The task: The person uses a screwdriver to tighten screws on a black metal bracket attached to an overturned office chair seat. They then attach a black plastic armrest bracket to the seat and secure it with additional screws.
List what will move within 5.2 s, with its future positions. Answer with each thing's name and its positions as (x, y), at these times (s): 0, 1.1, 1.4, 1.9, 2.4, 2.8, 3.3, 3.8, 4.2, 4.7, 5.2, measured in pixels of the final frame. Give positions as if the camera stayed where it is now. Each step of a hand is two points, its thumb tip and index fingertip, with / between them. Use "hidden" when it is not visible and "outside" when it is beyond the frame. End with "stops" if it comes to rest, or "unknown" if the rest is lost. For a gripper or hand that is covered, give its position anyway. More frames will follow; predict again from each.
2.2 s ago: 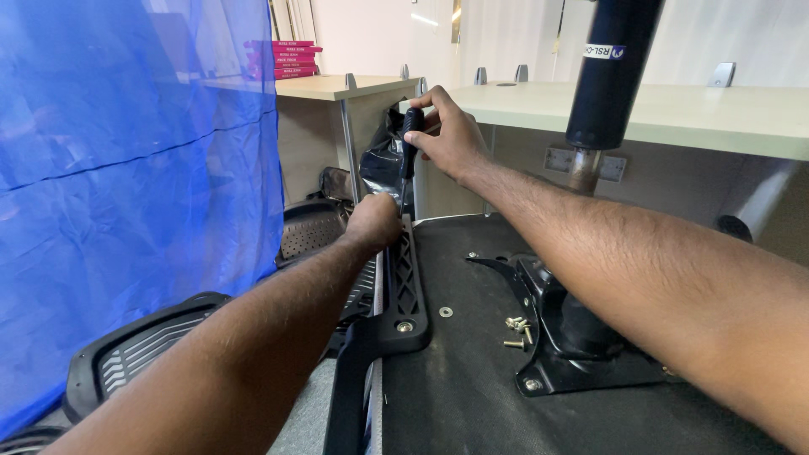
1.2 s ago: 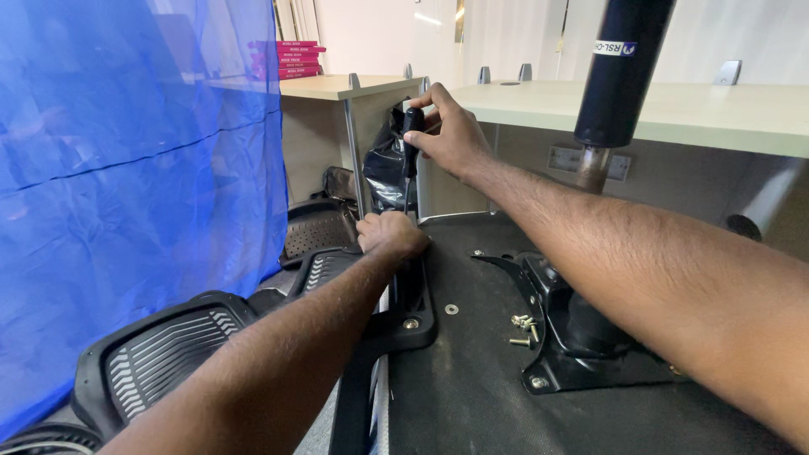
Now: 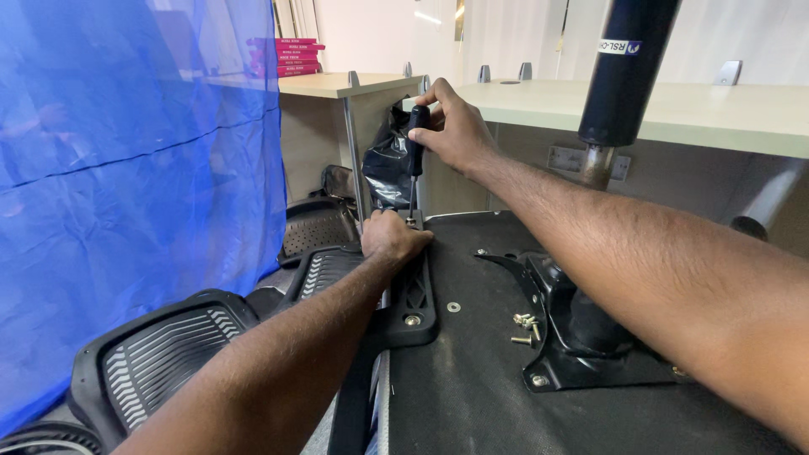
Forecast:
left hand: (431, 237)/(392, 224) (431, 235)/(392, 220) (430, 236)/(391, 222) (431, 235)/(389, 218) (430, 235)/(388, 221) (428, 235)/(390, 225) (424, 234)/(385, 226) (423, 234)/(386, 228) (425, 233)/(382, 224) (422, 236)/(394, 232) (409, 240)/(397, 233)

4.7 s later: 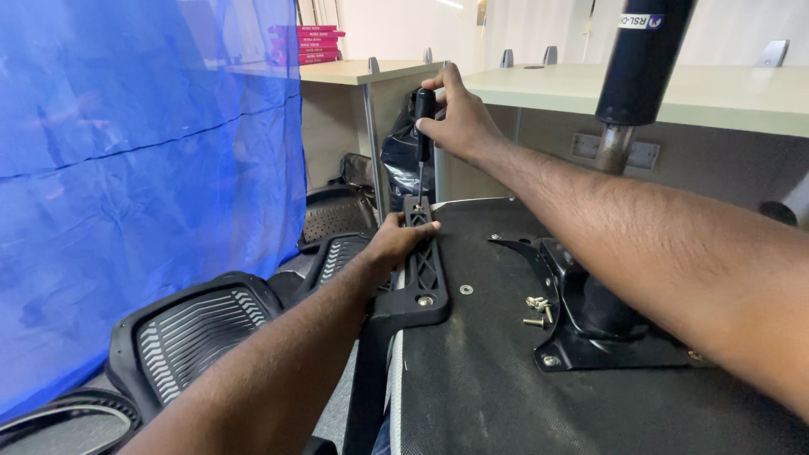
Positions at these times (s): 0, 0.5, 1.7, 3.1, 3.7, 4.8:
left hand: (435, 223)/(408, 220) (423, 227)/(411, 221) (431, 225)/(417, 222) (436, 148)/(437, 148) (436, 149)/(442, 153) (445, 157)/(428, 140)
right hand: (422, 124)/(432, 86) (430, 115)/(448, 87) (437, 124)/(441, 92) (436, 122)/(441, 88) (445, 119)/(446, 89) (431, 117)/(454, 92)

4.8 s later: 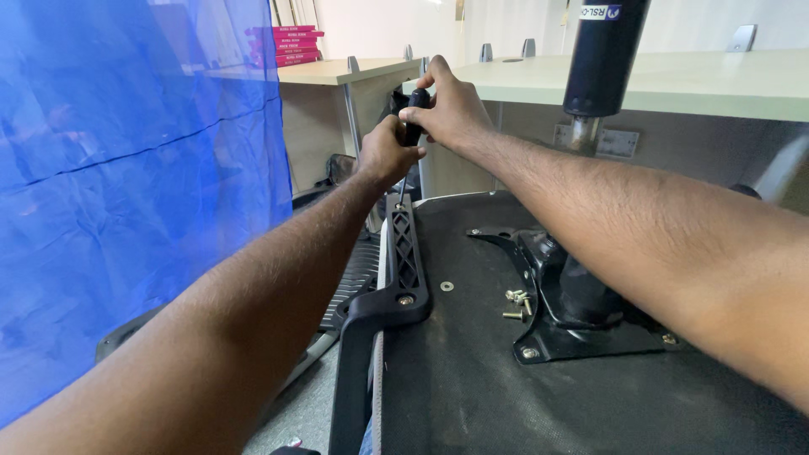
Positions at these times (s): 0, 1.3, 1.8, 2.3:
right hand: (404, 113)/(426, 87) (410, 118)/(429, 92) (411, 122)/(408, 92) (411, 109)/(415, 87)

